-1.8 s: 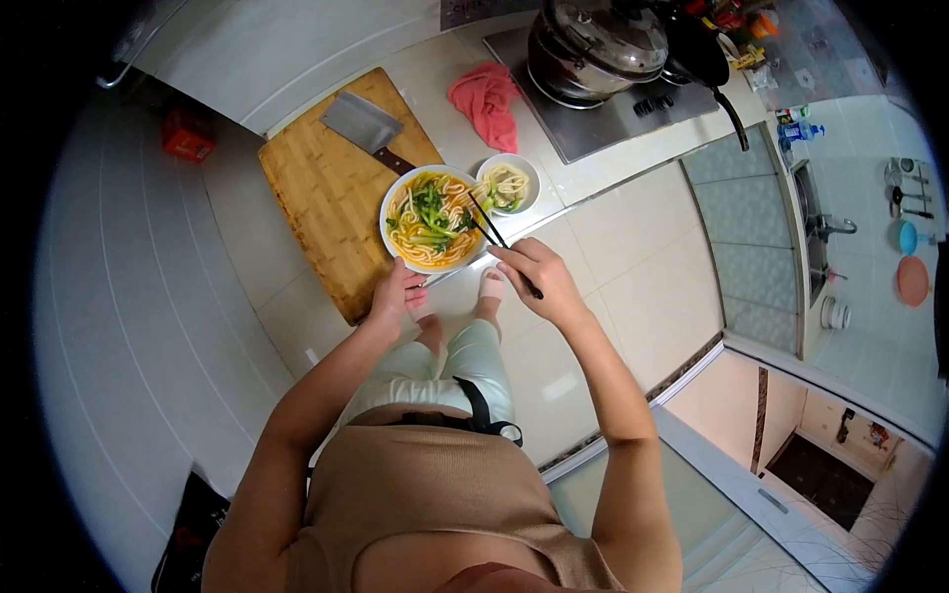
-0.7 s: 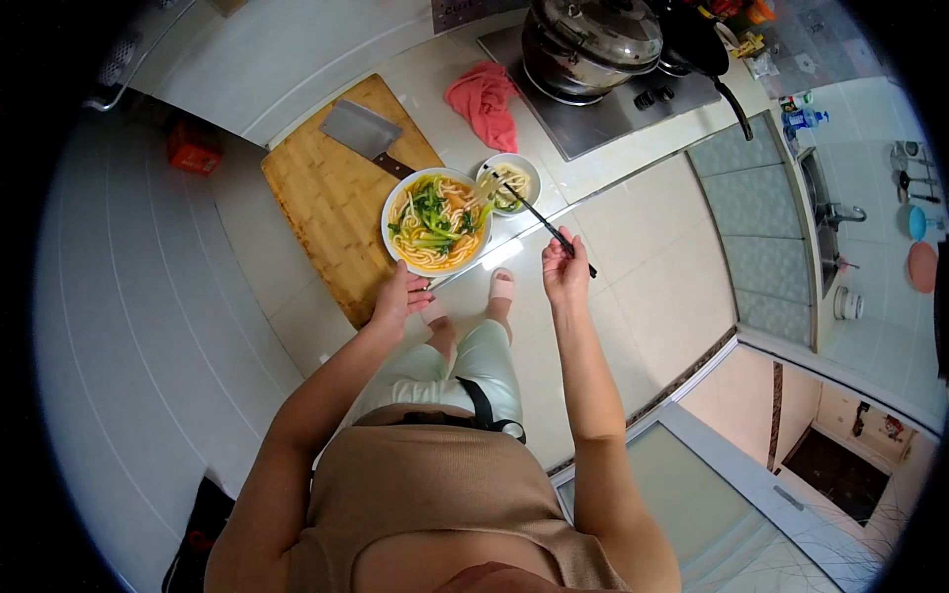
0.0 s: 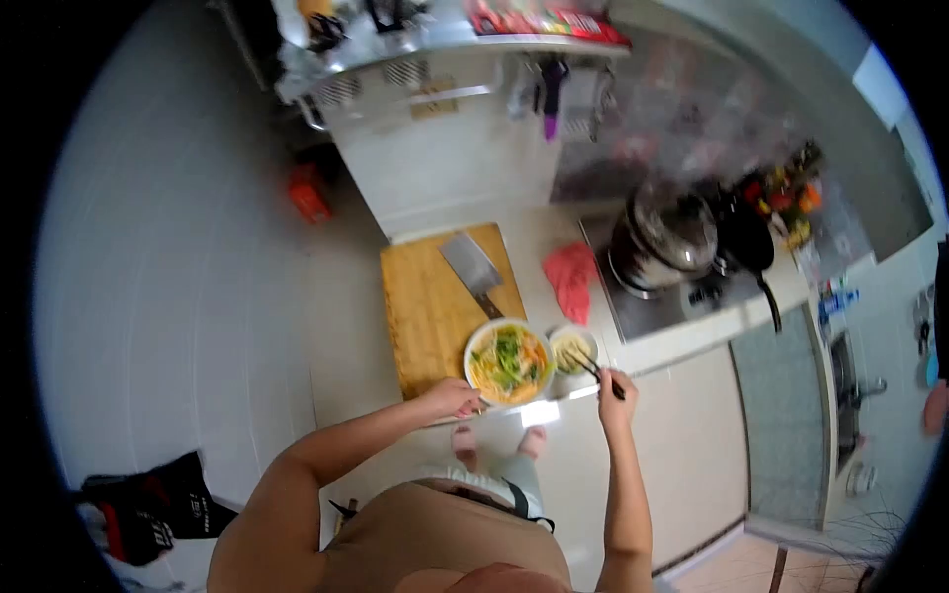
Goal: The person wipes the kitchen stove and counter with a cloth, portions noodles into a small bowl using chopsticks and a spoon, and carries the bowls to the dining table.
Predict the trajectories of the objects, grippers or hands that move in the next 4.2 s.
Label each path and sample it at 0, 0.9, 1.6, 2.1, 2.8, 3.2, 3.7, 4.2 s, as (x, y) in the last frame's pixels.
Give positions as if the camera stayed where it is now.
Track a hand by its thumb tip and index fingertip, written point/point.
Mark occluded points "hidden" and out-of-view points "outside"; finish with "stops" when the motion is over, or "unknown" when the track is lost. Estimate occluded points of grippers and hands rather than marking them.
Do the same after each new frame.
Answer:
black chopsticks: (596, 372) (602, 393) (591, 365) (615, 360) (593, 383) (591, 381) (600, 381) (618, 371)
metal spoon: hidden hidden (506, 402) (515, 407) (508, 383) (517, 384) stops
left hand: (480, 388)/(475, 400) outside (508, 382)/(508, 387) (522, 393)/(525, 396) (512, 393)/(510, 392) stops
right hand: (604, 371)/(600, 374) (610, 398)/(605, 388) (615, 353)/(598, 361) (651, 357)/(633, 358) (597, 391)/(593, 382) (591, 382)/(588, 377) (607, 376)/(598, 375) (635, 367)/(619, 370)

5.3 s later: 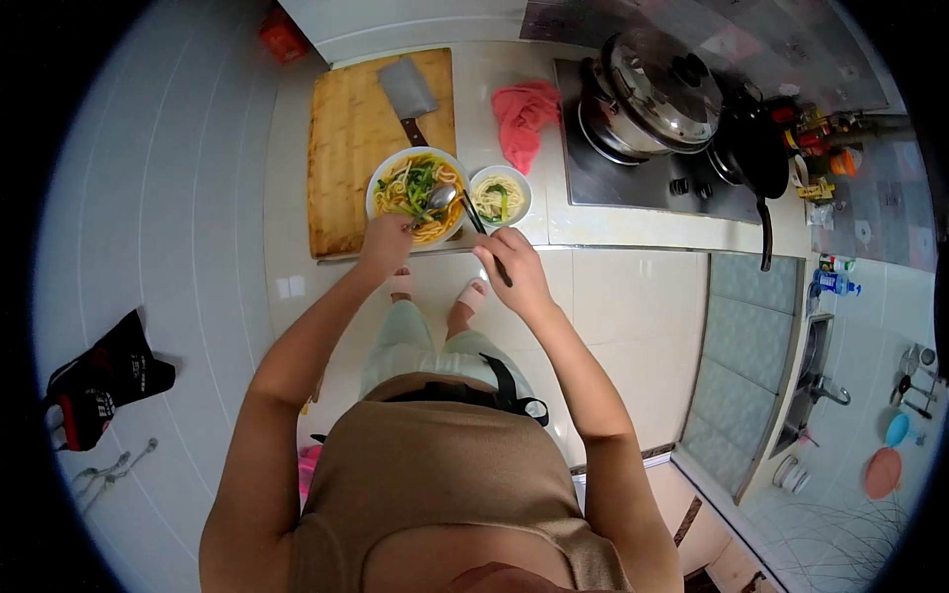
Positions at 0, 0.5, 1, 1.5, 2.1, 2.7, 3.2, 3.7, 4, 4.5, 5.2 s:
black chopsticks: (486, 237) (488, 240) (502, 249) (527, 258) (492, 241) (520, 243) (519, 253) (516, 254) (521, 257) (498, 257) (483, 249)
metal spoon: (415, 219) (416, 227) (419, 222) (462, 208) (423, 212) (421, 229) (420, 225) (435, 212) (463, 203) (445, 196) (421, 223)
left hand: (408, 233)/(410, 221) (414, 246)/(415, 234) (411, 238)/(417, 228) (452, 223)/(458, 211) (420, 232)/(419, 218) (420, 244)/(419, 231) (411, 241)/(416, 231) (430, 231)/(433, 219) (454, 222)/(456, 214) (440, 218)/(438, 204) (411, 239)/(417, 229)
right hand: (480, 252)/(481, 241) (490, 250)/(488, 238) (507, 262)/(504, 249) (524, 273)/(523, 261) (483, 262)/(488, 240) (510, 256)/(518, 240) (508, 273)/(512, 259) (506, 276)/(509, 263) (513, 278)/(517, 266) (499, 281)/(496, 264) (479, 266)/(476, 249)

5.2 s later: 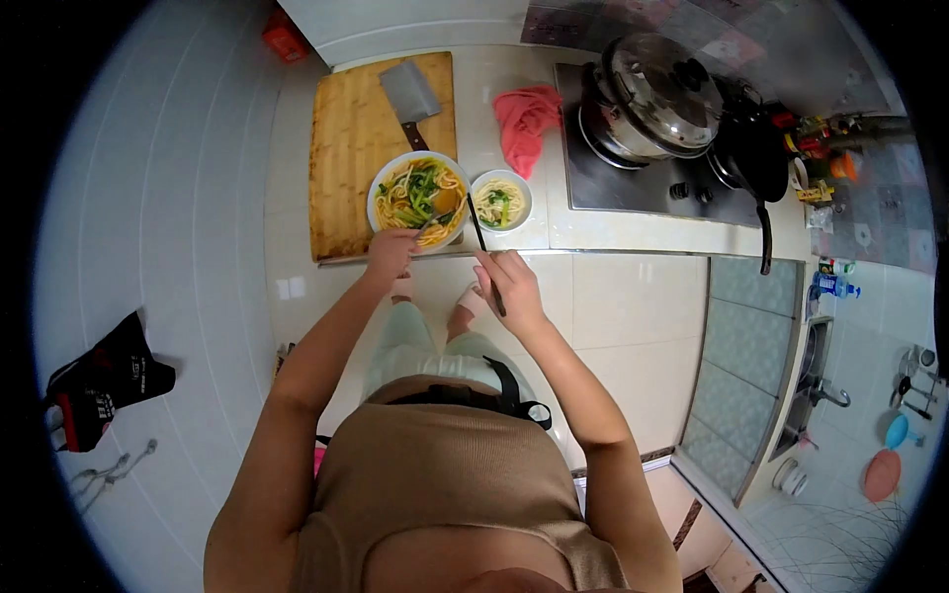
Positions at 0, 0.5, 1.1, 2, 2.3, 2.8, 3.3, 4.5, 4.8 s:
black chopsticks: (485, 254) (519, 249) (526, 247) (526, 243) (526, 244) (528, 239) (527, 236) (529, 222) (536, 230)
metal spoon: (423, 227) (430, 223) (469, 211) (419, 229) (417, 228) (453, 210) (467, 203) (410, 227) (416, 231)
left hand: (412, 244)/(419, 233) (420, 237)/(426, 228) (455, 227)/(460, 214) (410, 237)/(414, 231) (409, 235)/(413, 230) (437, 221)/(442, 220) (459, 224)/(458, 209) (401, 235)/(407, 233) (407, 234)/(411, 225)
right hand: (480, 271)/(478, 253) (513, 260)/(516, 246) (525, 256)/(524, 247) (533, 247)/(530, 240) (532, 248)/(529, 241) (534, 238)/(529, 232) (528, 229)/(525, 225) (539, 214)/(534, 214) (549, 225)/(541, 222)

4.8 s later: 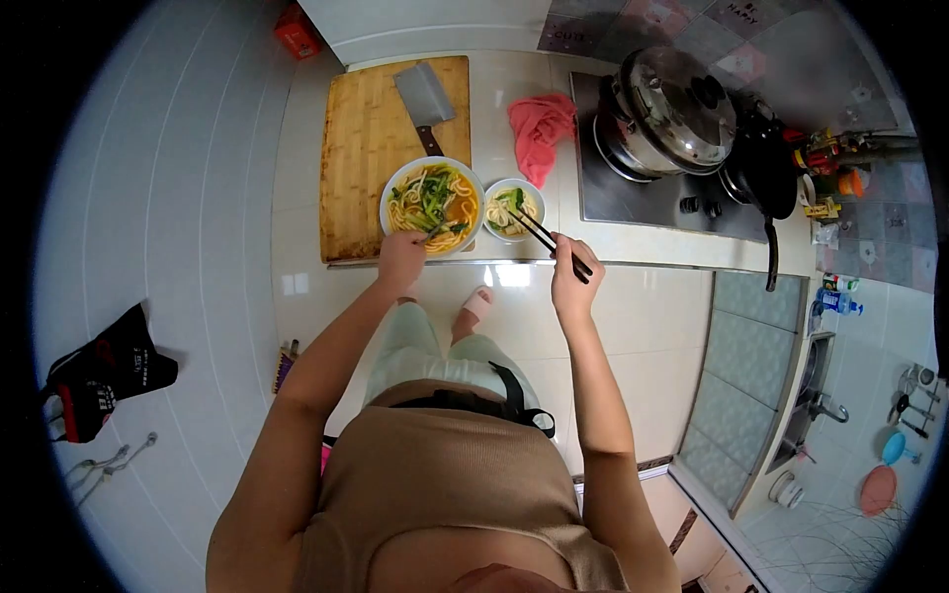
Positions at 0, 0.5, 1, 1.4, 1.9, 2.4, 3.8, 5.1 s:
black chopsticks: (550, 243) (553, 246) (548, 245) (557, 252) (505, 233) (482, 222) (570, 233) (553, 247)
metal spoon: (429, 237) (429, 231) (467, 219) (484, 219) (404, 211) (390, 223) (416, 218) (423, 231)
left hand: (419, 240)/(424, 231) (417, 243)/(420, 239) (453, 230)/(457, 224) (470, 235)/(475, 221) (389, 229)/(396, 217) (382, 241)/(386, 230) (404, 235)/(410, 224) (411, 237)/(416, 236)
right hand: (563, 238)/(555, 235) (567, 243)/(559, 240) (559, 242)/(553, 237) (564, 245)/(560, 245) (517, 231)/(510, 228) (489, 214)/(482, 213) (630, 250)/(602, 243) (572, 244)/(560, 243)

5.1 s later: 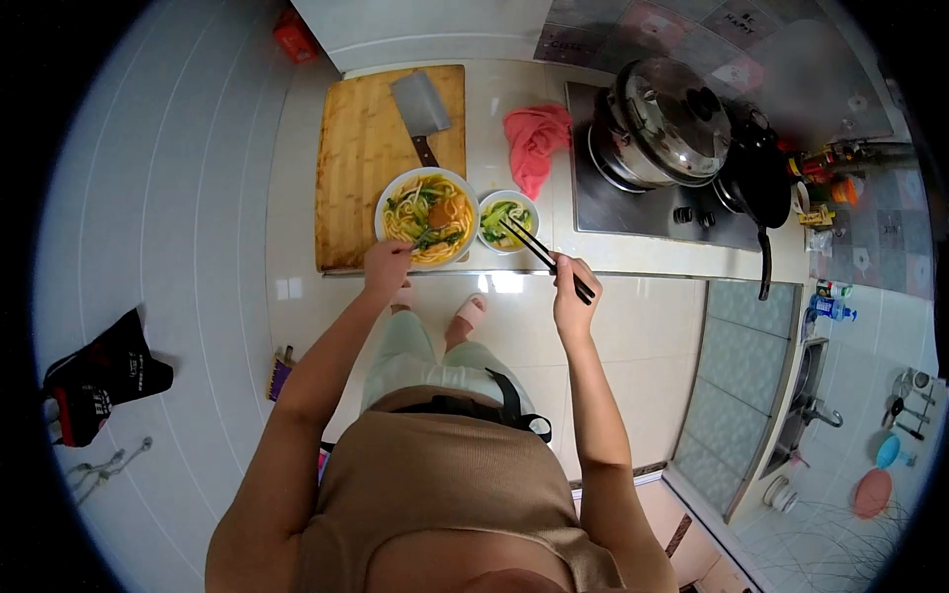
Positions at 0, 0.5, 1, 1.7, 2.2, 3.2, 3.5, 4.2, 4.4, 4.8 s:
black chopsticks: (547, 259) (547, 259) (551, 261) (532, 245) (541, 256) (546, 257) (552, 256) (538, 253) (532, 262) (541, 262)
metal spoon: (418, 242) (420, 241) (469, 233) (440, 228) (410, 240) (471, 239) (477, 228) (403, 237) (393, 244) (417, 247)
left hand: (406, 248)/(411, 247) (409, 249)/(412, 246) (453, 244)/(455, 237) (425, 245)/(430, 235) (401, 245)/(403, 242) (454, 249)/(455, 243) (463, 248)/(466, 235) (393, 256)/(395, 247) (381, 262)/(380, 254) (402, 261)/(405, 255)
right hand: (565, 257)/(554, 256) (562, 258)/(553, 257) (560, 260)/(555, 256) (539, 237)/(536, 238) (553, 251)/(546, 251) (556, 249)/(551, 248) (561, 250)/(556, 250) (543, 247)/(538, 246) (537, 255)/(532, 254) (556, 258)/(548, 255)

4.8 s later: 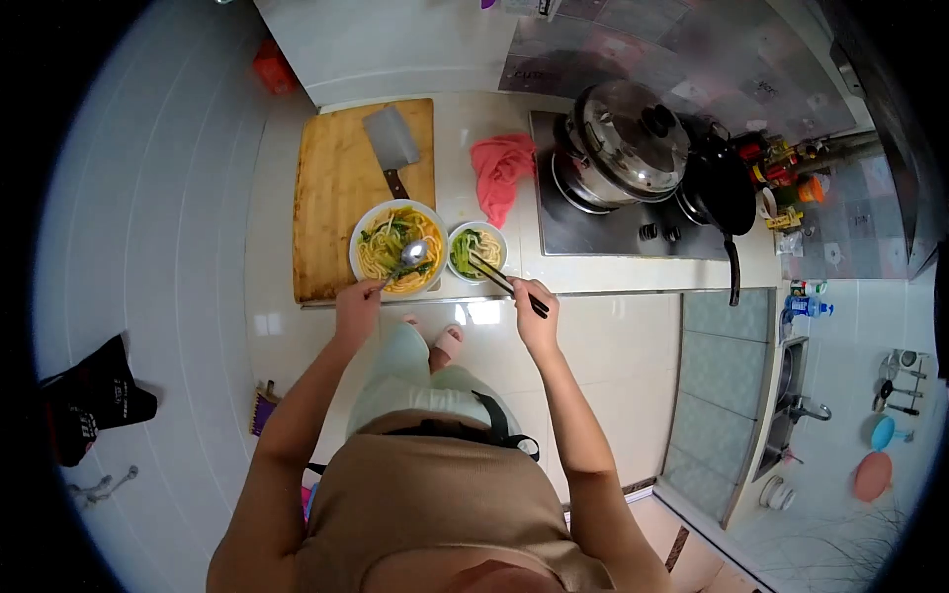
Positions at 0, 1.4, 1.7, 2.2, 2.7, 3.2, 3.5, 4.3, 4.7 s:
black chopsticks: (507, 285) (516, 286) (517, 275) (511, 278) (468, 282) (426, 275) (422, 253) (417, 261) (417, 261)
metal spoon: (390, 277) (434, 263) (444, 258) (435, 259) (360, 265) (369, 272) (365, 274) (365, 274) hidden
left hand: (376, 290)/(378, 285) (412, 272)/(413, 266) (425, 271)/(426, 264) (413, 277)/(417, 266) (352, 289)/(353, 275) (358, 276)/(353, 273) (362, 260)/(370, 267) (358, 249)/(355, 255) (468, 224)/(468, 214)
right hand: (521, 280)/(514, 278) (523, 277)/(520, 278) (527, 269)/(522, 270) (521, 279)/(517, 277) (467, 301)/(466, 282) (418, 302)/(421, 273) (409, 289)/(408, 258) (437, 297)/(435, 264) (498, 270)/(509, 270)

